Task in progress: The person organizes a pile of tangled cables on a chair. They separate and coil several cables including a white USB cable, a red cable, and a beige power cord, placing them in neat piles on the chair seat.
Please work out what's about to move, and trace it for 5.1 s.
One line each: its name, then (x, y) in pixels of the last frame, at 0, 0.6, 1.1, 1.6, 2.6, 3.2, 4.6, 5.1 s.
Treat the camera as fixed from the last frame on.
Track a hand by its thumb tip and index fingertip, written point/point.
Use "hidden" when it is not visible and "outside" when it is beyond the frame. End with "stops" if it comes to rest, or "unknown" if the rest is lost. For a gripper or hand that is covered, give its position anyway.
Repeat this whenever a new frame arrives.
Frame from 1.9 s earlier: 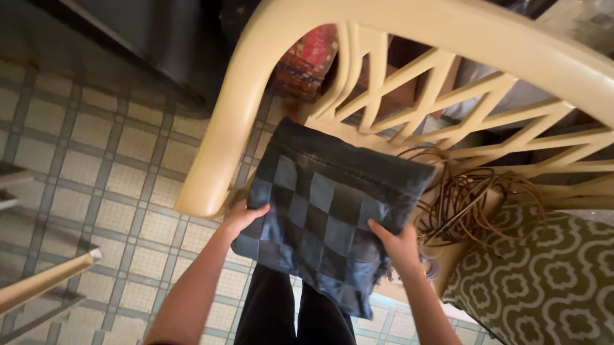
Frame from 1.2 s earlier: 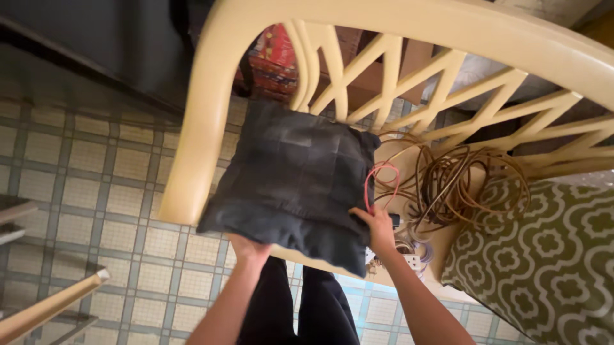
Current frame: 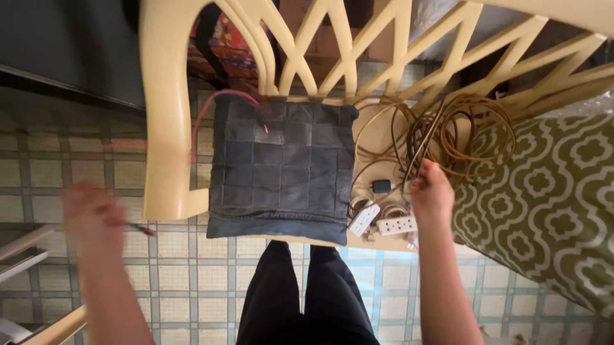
red cable: (206, 110) (124, 136) (227, 104) (297, 166) (302, 162) stops
lavender cable with white charger: (413, 240) (413, 240) (413, 240) (419, 224) outside outside (21, 220) (112, 153)
left hand: (94, 192)/(91, 184) (174, 222)/(209, 206) (213, 239)/(241, 221) (116, 281)/(151, 251) (388, 265)/(385, 245) (231, 254)/(242, 247) (116, 156)/(114, 153) (139, 154)/(149, 150)
right hand: (435, 164)/(427, 162) (362, 220)/(360, 219) (387, 229)/(387, 229) (415, 209)/(414, 212) (441, 232)/(434, 219) (357, 238)/(349, 226) (242, 126)/(220, 91) (236, 91)/(223, 66)

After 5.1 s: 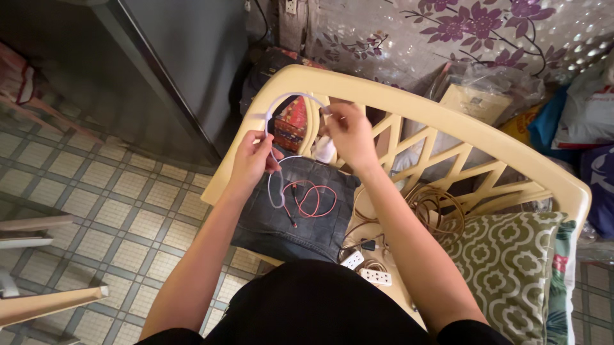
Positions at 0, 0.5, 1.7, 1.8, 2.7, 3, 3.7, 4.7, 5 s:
lavender cable with white charger: (293, 120) (286, 120) (292, 202) (293, 212) (297, 205) stops
cream USB cable with black adapter: (379, 247) (379, 247) (379, 247) (379, 247) (379, 247) (379, 247) (431, 277) (352, 179) (367, 188)
left hand: (269, 138)/(270, 140) (248, 130)/(258, 130) (283, 204)/(284, 207) (283, 215)/(285, 219) (310, 238)/(335, 239) (328, 253)/(339, 255) (376, 269)/(378, 269) (339, 196)/(332, 199) (360, 195)/(355, 203)
right hand: (329, 121)/(328, 112) (350, 112)/(346, 106) (340, 246)/(336, 239) (346, 241)/(339, 234) (356, 275)/(364, 263) (402, 280)/(401, 279) (433, 284)/(444, 284) (344, 198)/(349, 188) (365, 206)/(370, 196)

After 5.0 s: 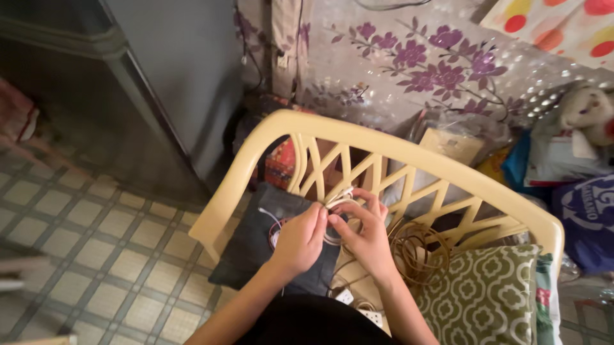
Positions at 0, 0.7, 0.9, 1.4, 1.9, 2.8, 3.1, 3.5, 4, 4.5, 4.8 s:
cream USB cable with black adapter: (336, 208) (332, 239) (329, 228) (315, 212) (293, 215) (303, 202) (300, 206) (277, 208) (274, 248) (263, 255) (259, 244)
left hand: (325, 210)/(322, 218) (325, 234)/(322, 244) (323, 232)/(316, 237) (309, 211)/(302, 221) (287, 194)/(293, 201) (297, 186)/(298, 192) (290, 186)/(290, 194) (264, 189)/(263, 194) (270, 245)/(264, 247) (258, 248)/(254, 246) (262, 259)/(249, 242)
right hand: (331, 221)/(336, 213) (338, 237)/(340, 228) (335, 232)/(339, 226) (318, 218)/(321, 208) (301, 203)/(301, 193) (307, 200)/(308, 191) (312, 212)/(302, 201) (329, 221)/(331, 217) (317, 291)/(318, 294) (320, 316)/(320, 310) (325, 315)/(321, 317)

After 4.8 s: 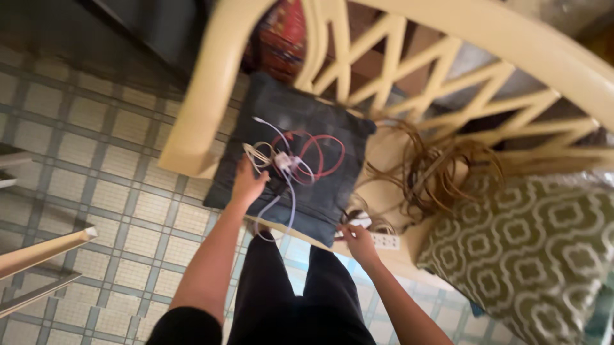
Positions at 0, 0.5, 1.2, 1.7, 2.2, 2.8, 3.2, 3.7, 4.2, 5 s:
beige extension cord with white socket block: (384, 239) (384, 239) (397, 231) (396, 230) (428, 253) (403, 311) (308, 187) (264, 160) (346, 226) hidden
beige extension cord with white socket block: (358, 218) (358, 218) (369, 219) (368, 219) (370, 226) stops
left hand: (266, 172)/(245, 153) (310, 233)/(311, 225) (353, 234)/(349, 231) (352, 241)/(347, 240) (370, 257)/(363, 251) (358, 239)/(359, 201) (124, 142)/(133, 123) outside unknown
right hand: (344, 231)/(340, 231) (425, 240)/(428, 243) (376, 250)/(384, 219) (378, 243)/(375, 219) (394, 265)/(402, 243) (366, 202)/(368, 161) (489, 66)/(475, 55) (586, 71)/(579, 62) (509, 139)/(528, 77) unknown

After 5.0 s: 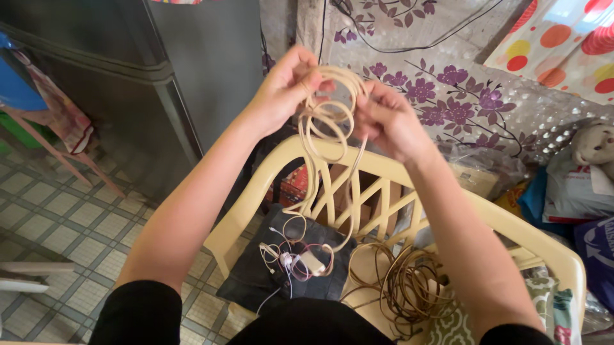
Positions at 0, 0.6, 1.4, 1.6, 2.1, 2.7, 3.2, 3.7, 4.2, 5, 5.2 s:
beige extension cord with white socket block: (328, 134) (349, 141) (320, 161) (306, 163) (304, 155) (329, 165) (306, 184) (321, 170) (330, 152) (349, 137) (363, 143)
left hand: (319, 74)/(317, 73) (302, 159)/(301, 155) (327, 187)/(326, 183) (301, 174)/(304, 179) (281, 96)/(283, 104) (361, 66)/(367, 81) (269, 101)/(272, 107) (255, 138)/(263, 145) (252, 152)/(259, 160) (302, 135)/(311, 145) (317, 143)/(325, 157)
right hand: (361, 97)/(357, 102) outside/(459, 3) unknown

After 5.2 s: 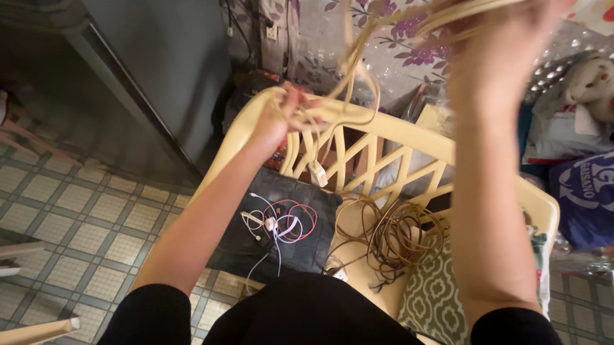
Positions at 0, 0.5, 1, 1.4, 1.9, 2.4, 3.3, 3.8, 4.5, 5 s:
beige extension cord with white socket block: (345, 91) (338, 85) (360, 119) (320, 167) (289, 206) (289, 209) (287, 204) stops
beige extension cord with white socket block: (338, 273) (338, 273) (338, 273) (338, 273) (338, 273) (338, 273) (328, 272) (328, 291) (311, 241) (288, 192)
left hand: (291, 90)/(302, 105) (317, 120)/(325, 133) (327, 98)/(328, 112) (292, 130)/(290, 137) (239, 174)/(246, 181) (257, 179)/(245, 181) (252, 252)/(249, 249) (328, 294)/(324, 300) (302, 223)/(306, 221) (251, 145)/(253, 149)
right hand: outside outside (437, 115)/(437, 117) (364, 194)/(359, 193) (330, 221)/(327, 225) (326, 235)/(323, 239) (330, 287)/(334, 295) (323, 306)/(323, 312) (305, 230)/(304, 233) (310, 182)/(310, 186)

